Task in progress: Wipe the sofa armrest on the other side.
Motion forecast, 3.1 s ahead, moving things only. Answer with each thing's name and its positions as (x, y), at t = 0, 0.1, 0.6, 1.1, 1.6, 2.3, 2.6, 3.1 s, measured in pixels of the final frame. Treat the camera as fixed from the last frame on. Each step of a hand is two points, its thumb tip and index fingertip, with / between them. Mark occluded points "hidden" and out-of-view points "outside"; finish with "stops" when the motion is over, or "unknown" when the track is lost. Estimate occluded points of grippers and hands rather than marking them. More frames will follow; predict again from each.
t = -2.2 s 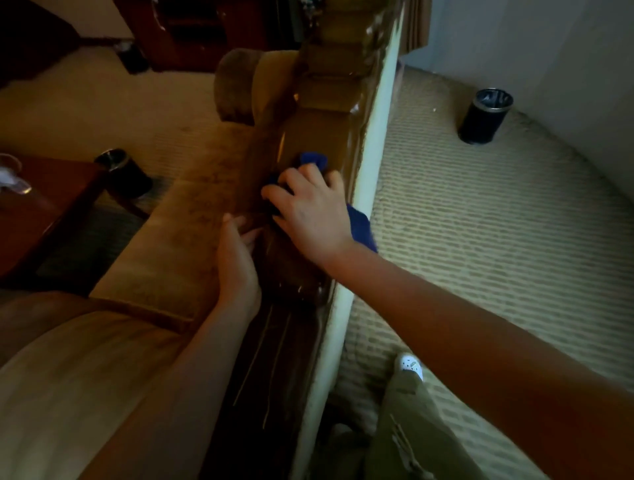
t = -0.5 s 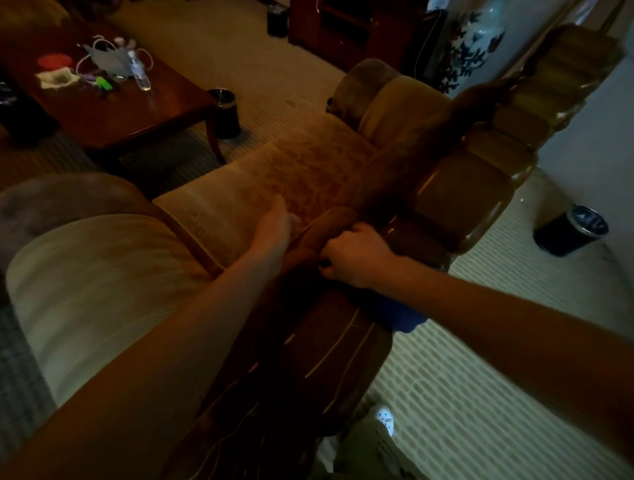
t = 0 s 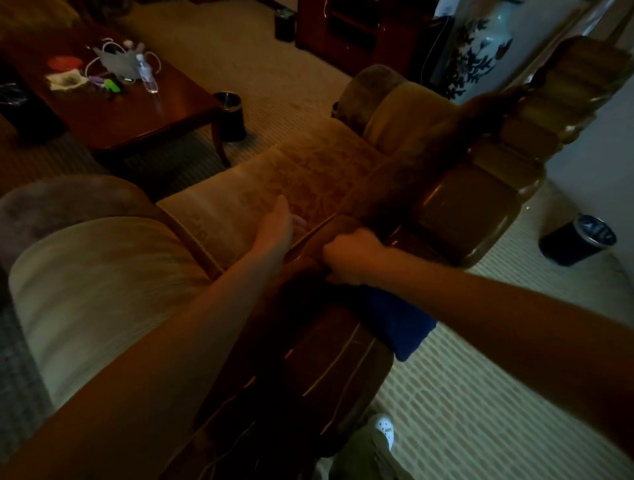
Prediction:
blue cleaning cloth: (398, 320) (414, 289) (403, 342) (454, 240) (432, 262) (388, 321) (443, 277) (423, 328)
right hand: (328, 268)/(332, 258) (362, 221)/(364, 211) (331, 275)/(338, 275) (457, 137)/(466, 145) (332, 246)/(339, 243) (395, 340)/(402, 320) (467, 286)/(472, 270) (416, 334)/(408, 326)

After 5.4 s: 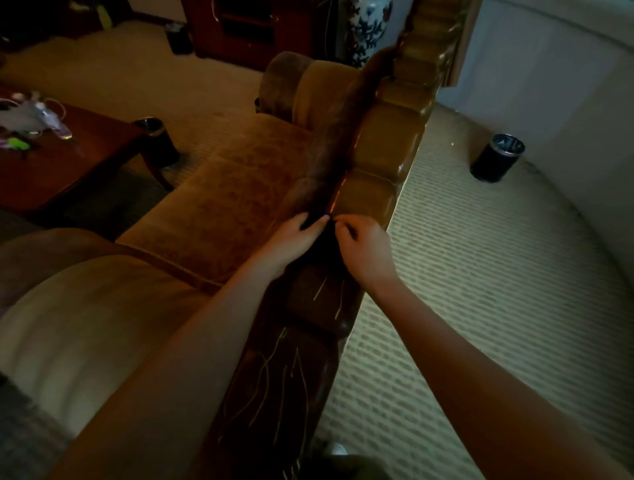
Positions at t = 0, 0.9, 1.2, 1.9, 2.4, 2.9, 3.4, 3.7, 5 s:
blue cleaning cloth: (329, 242) (324, 244) (281, 304) (312, 242) (347, 239) (346, 240) (365, 244) (371, 288) (291, 292)
left hand: (332, 215)/(326, 216) (306, 234)/(317, 223) (278, 287)/(284, 262) (295, 230)/(308, 226) (293, 250)/(307, 240) (284, 251)/(302, 244) (282, 250)/(299, 247) (282, 250)/(299, 249) (223, 296)/(242, 290)
right hand: (339, 221)/(331, 220) (345, 237)/(349, 230) (304, 232)/(299, 232) (312, 244)/(309, 233) (335, 244)/(343, 232) (334, 252)/(339, 239) (360, 248)/(367, 241) (364, 282)/(369, 282) (247, 269)/(271, 265)

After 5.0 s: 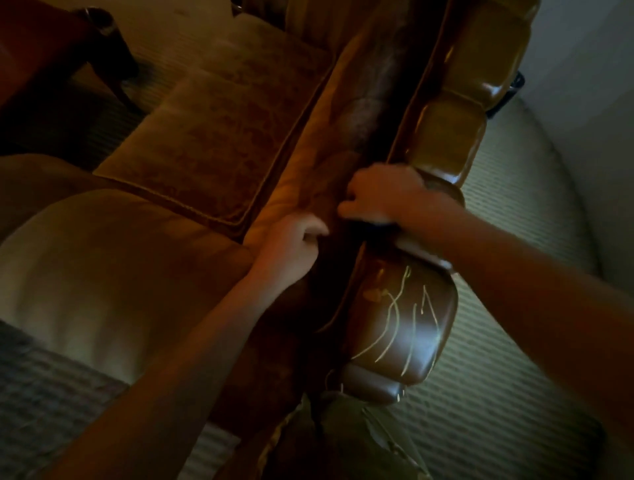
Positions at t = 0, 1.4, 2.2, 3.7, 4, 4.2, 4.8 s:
blue cleaning cloth: (381, 230) (368, 294) (438, 266) (466, 301) (446, 309) (439, 337) (405, 330)
left hand: (309, 234)/(328, 228) (341, 264)/(352, 244) (417, 283)/(426, 265) (439, 284)/(456, 248) (446, 286)/(456, 250) (450, 290)/(458, 256) (368, 244)/(386, 217)
right hand: (333, 204)/(351, 200) (335, 336)/(345, 317) (452, 291)/(454, 275) (472, 279)/(444, 280) (445, 303)/(436, 321) (449, 313)/(436, 334) (364, 339)/(388, 319)

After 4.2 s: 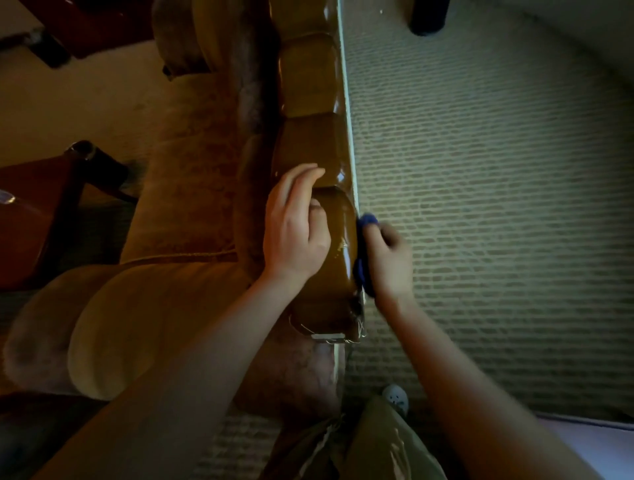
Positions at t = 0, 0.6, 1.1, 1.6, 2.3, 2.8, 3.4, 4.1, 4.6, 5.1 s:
blue cleaning cloth: (364, 247) (304, 253) (307, 311) (314, 278) (354, 261) (362, 293) (355, 337) (309, 365) (300, 321) (348, 341)
left hand: (313, 200)/(319, 169) (243, 200)/(249, 172) (227, 212)/(244, 200) (229, 203)/(249, 191) (271, 270)/(297, 256) (337, 253)/(356, 241) (331, 252)/(351, 249) (326, 253)/(350, 249) (321, 263)/(347, 253) (324, 266)/(348, 257)
right hand: (361, 222)/(360, 246) (275, 275)/(292, 251) (275, 319)/(272, 300) (279, 284)/(280, 282) (352, 261)/(370, 250) (379, 285)/(372, 276) (377, 300)/(362, 287) (279, 319)/(273, 309) (285, 322)/(293, 308) (384, 296)/(380, 281)

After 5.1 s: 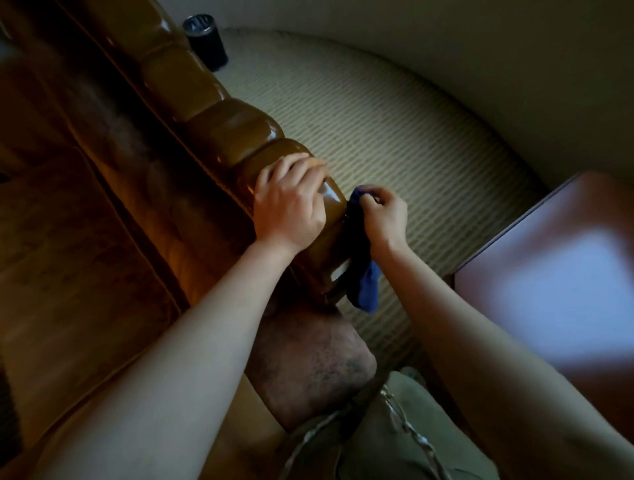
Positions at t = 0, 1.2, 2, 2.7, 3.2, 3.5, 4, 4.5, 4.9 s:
blue cleaning cloth: (362, 252) (437, 269) (353, 296) (310, 269) (287, 293) (303, 270) (334, 266) (332, 251) (344, 286)
left hand: (316, 191)/(326, 179) (398, 205)/(414, 229) (235, 286)/(256, 290) (227, 274)/(245, 269) (253, 267)/(269, 269) (265, 277)/(267, 261) (270, 283)/(274, 271) (263, 271)/(267, 254) (273, 263)/(258, 251)
right hand: (364, 199)/(353, 192) (443, 251)/(436, 242) (347, 280)/(341, 236) (288, 301)/(282, 287) (299, 315)/(297, 306) (302, 286)/(299, 277) (299, 297)/(288, 280) (298, 273)/(292, 252) (312, 299)/(317, 285)

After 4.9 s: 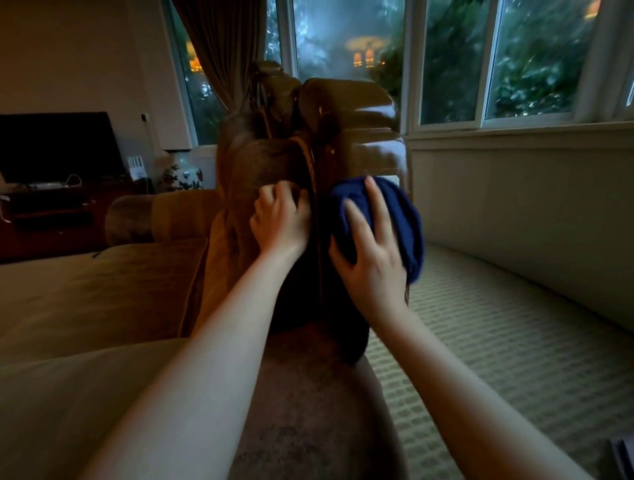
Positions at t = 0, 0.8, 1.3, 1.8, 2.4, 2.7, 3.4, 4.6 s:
blue cleaning cloth: (381, 223) (402, 233) (401, 209) (401, 272) (402, 290) (403, 297) (411, 271) (377, 261)
left hand: (301, 188)/(292, 188) (336, 185)/(323, 180) (336, 187)/(321, 181) (338, 188)/(323, 178) (339, 189)/(322, 178) (338, 189)/(322, 177) (302, 255)/(310, 241) (245, 275)/(254, 267)
right hand: (331, 236)/(344, 197) (423, 179)/(412, 176) (419, 160)/(405, 165) (426, 244)/(424, 239) (396, 297)/(412, 269) (413, 265)/(405, 255) (362, 256)/(365, 234) (314, 260)/(323, 255)

